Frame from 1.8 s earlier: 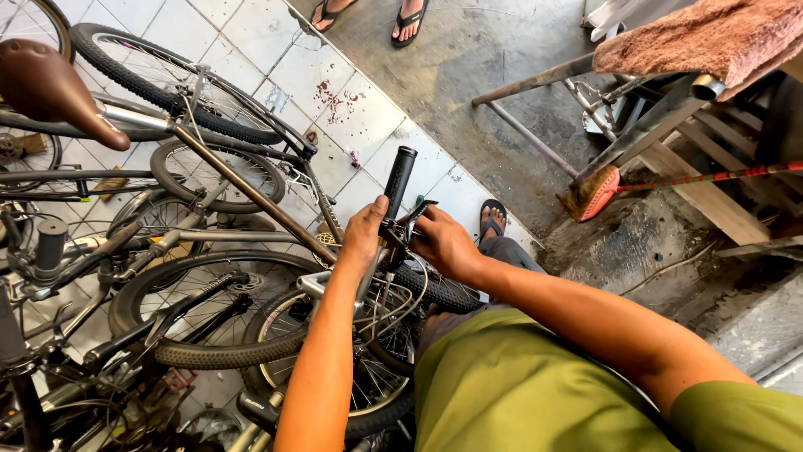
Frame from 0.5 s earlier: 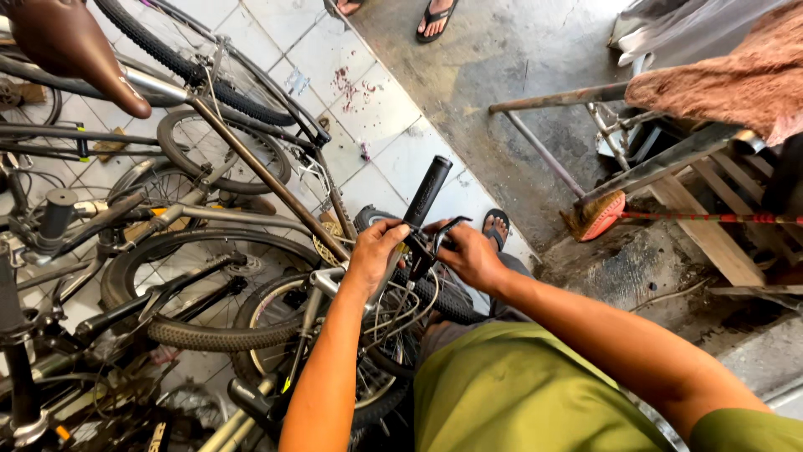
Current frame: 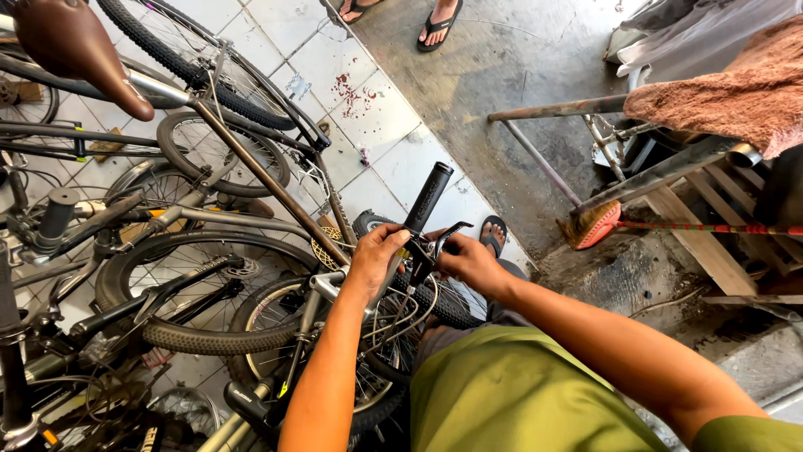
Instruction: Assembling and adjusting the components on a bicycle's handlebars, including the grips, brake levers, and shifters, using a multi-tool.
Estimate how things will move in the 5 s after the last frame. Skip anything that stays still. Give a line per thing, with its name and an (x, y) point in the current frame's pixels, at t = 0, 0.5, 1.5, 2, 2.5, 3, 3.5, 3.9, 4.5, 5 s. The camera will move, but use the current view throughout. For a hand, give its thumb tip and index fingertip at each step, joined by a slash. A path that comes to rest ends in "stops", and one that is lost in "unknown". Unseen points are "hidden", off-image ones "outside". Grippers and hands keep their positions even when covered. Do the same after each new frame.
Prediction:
folding multi-tool: hidden hidden (443, 268) (448, 261) (443, 256) (447, 265) (445, 265) (456, 262) (470, 265) (464, 274)
right hand: (435, 261)/(430, 249) (431, 245)/(430, 252) (429, 253)/(432, 255) (425, 246)/(433, 247) (431, 255)/(449, 260) (431, 245)/(430, 253) (425, 240)/(423, 247) (435, 234)/(431, 246) (454, 231)/(456, 236) (426, 255)/(437, 261)

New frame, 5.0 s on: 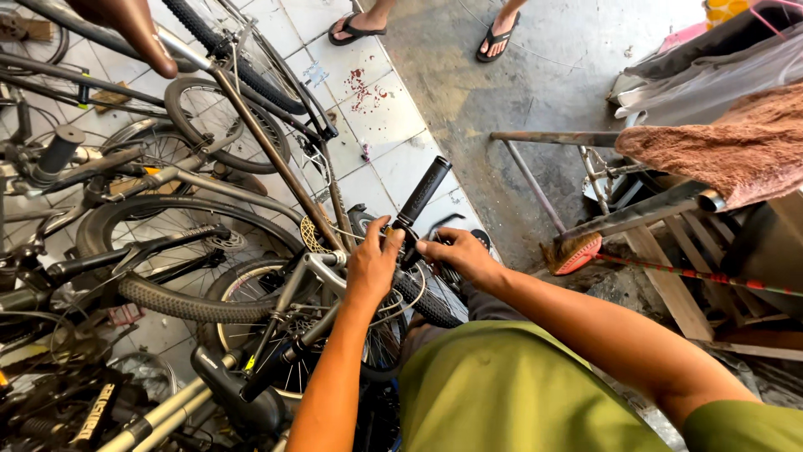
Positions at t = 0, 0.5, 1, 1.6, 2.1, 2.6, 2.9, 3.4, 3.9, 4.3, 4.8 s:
folding multi-tool: (448, 269) (453, 270) (455, 268) (438, 255) (429, 255) (426, 254) (426, 250) (433, 233) (430, 233) (463, 234) (500, 280)
left hand: (398, 229)/(387, 219) (405, 243)/(392, 222) (408, 243)/(394, 223) (391, 219)/(397, 220) (392, 219)/(396, 222) (394, 222)/(397, 228) (399, 217)/(398, 224) (403, 213)/(405, 214) (408, 216)/(405, 218) (408, 218)/(402, 219) (411, 229)/(400, 219)
right hand: (415, 245)/(424, 253) (425, 247)/(432, 252) (427, 244)/(436, 251) (424, 258)/(417, 240) (413, 262)/(409, 239) (411, 263)/(407, 238) (411, 254)/(407, 238) (421, 240)/(425, 221) (419, 240)/(420, 225) (445, 236)/(451, 235) (473, 260)/(479, 260)

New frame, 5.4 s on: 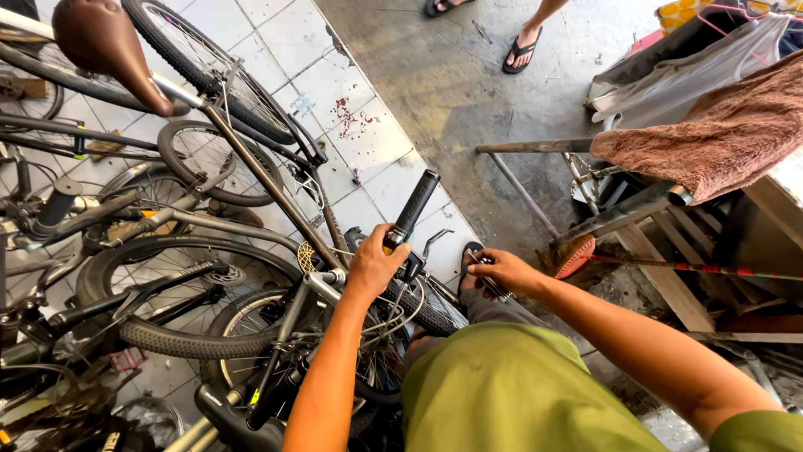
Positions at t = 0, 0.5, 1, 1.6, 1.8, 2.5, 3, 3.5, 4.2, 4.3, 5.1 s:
bronze bicycle with brown saddle: (271, 188) (281, 184) (276, 184) (266, 206) (277, 212) (291, 206) (293, 206) (283, 220) (269, 230) (276, 229) (294, 213)
folding multi-tool: (492, 281) (464, 203) (457, 184) (452, 168) (468, 170) (471, 160) (499, 172) (474, 199) (433, 236) (431, 234) (436, 227)
black brake lever: (423, 254) (423, 254) (423, 254) (423, 254) (423, 254) (423, 254) (423, 254) (423, 254) (423, 254) (423, 254) (435, 289)
left hand: (410, 247)/(395, 229) (410, 243)/(397, 234) (388, 225)/(391, 220) (397, 260)/(377, 244) (403, 268)/(381, 256) (410, 249)/(381, 244) (399, 243)/(386, 247) (377, 264)/(371, 274) (368, 278)/(370, 294) (368, 277)/(372, 290) (414, 285)/(420, 283)
right hand: (469, 271)/(472, 266) (448, 191)/(448, 173) (438, 183)/(439, 176) (429, 175)/(438, 170) (438, 164)/(448, 161) (439, 159)/(439, 153) (468, 173)/(470, 166) (457, 203)/(459, 197) (443, 265)/(435, 248) (443, 257)/(442, 246) (448, 248)/(448, 230)

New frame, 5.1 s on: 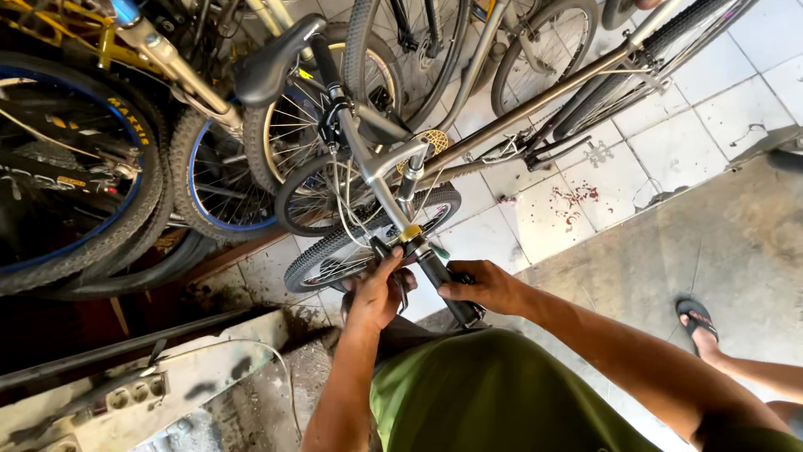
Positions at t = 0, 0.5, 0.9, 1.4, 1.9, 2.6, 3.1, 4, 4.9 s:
bronze bicycle with brown saddle: (502, 123) (505, 127) (510, 130) (528, 130) (538, 127) (538, 127) (538, 127) (538, 127) (512, 137)
folding multi-tool: (464, 281) (467, 288) (477, 295) (484, 304) (481, 223) (454, 201) (452, 193) (449, 211) (470, 280)
black brake lever: (393, 270) (398, 278) (404, 278) (411, 289) stops
left hand: (400, 248)/(401, 254) (407, 259)/(404, 263) (411, 263)/(412, 260) (400, 241)/(401, 235) (443, 200)/(445, 194) (452, 207)/(452, 207) (447, 205)/(443, 198) (436, 198)/(435, 194) (402, 291)/(411, 293)
right hand: (438, 292)/(459, 294) (442, 303)/(457, 304) (458, 308)/(473, 311) (470, 317)/(467, 311) (481, 198)/(476, 182) (474, 182)/(474, 170) (458, 206)/(469, 192) (441, 230)/(445, 197) (454, 298)/(459, 274)

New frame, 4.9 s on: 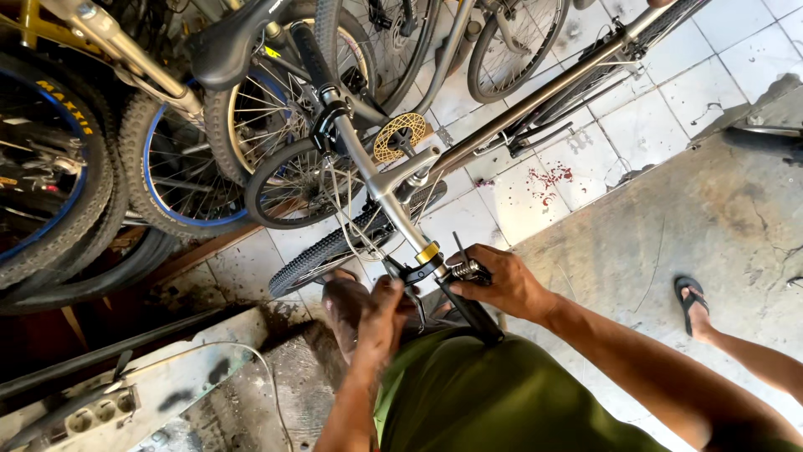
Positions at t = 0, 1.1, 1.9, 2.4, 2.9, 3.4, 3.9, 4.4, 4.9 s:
folding multi-tool: (467, 270) (477, 256) (462, 246) (475, 250) (468, 240) stops
left hand: (395, 284)/(403, 285) (424, 281)/(438, 283) (422, 281)/(436, 277) (426, 282)/(437, 289) (427, 277)/(436, 290) (428, 278)/(439, 288) (427, 278)/(441, 288) (428, 274)/(439, 302) (426, 277)/(444, 291)
right hand: (451, 289)/(455, 264) (475, 253)/(471, 255) (465, 248)/(466, 246) (475, 266)/(459, 248) (474, 250)/(463, 242) (480, 252)/(462, 233) (473, 250)/(466, 230) (471, 248)/(469, 232) (466, 249)/(477, 232)

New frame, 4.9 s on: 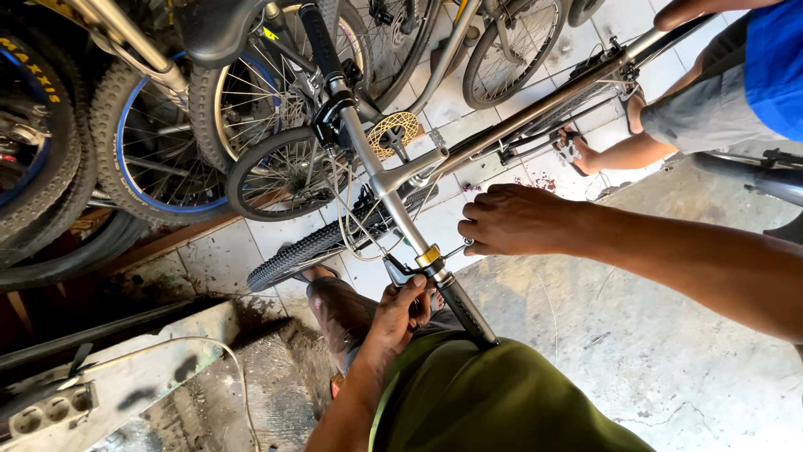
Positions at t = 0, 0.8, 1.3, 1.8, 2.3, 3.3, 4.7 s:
folding multi-tool: (470, 241) (475, 245) (474, 271) (475, 267) (477, 253) (472, 251) (469, 249)
right hand: (470, 249)/(481, 233) (473, 245)/(491, 245) (481, 269)/(444, 273) (482, 267)/(441, 274) (479, 260)/(439, 275) (469, 254)/(471, 251) (463, 255)/(483, 257)

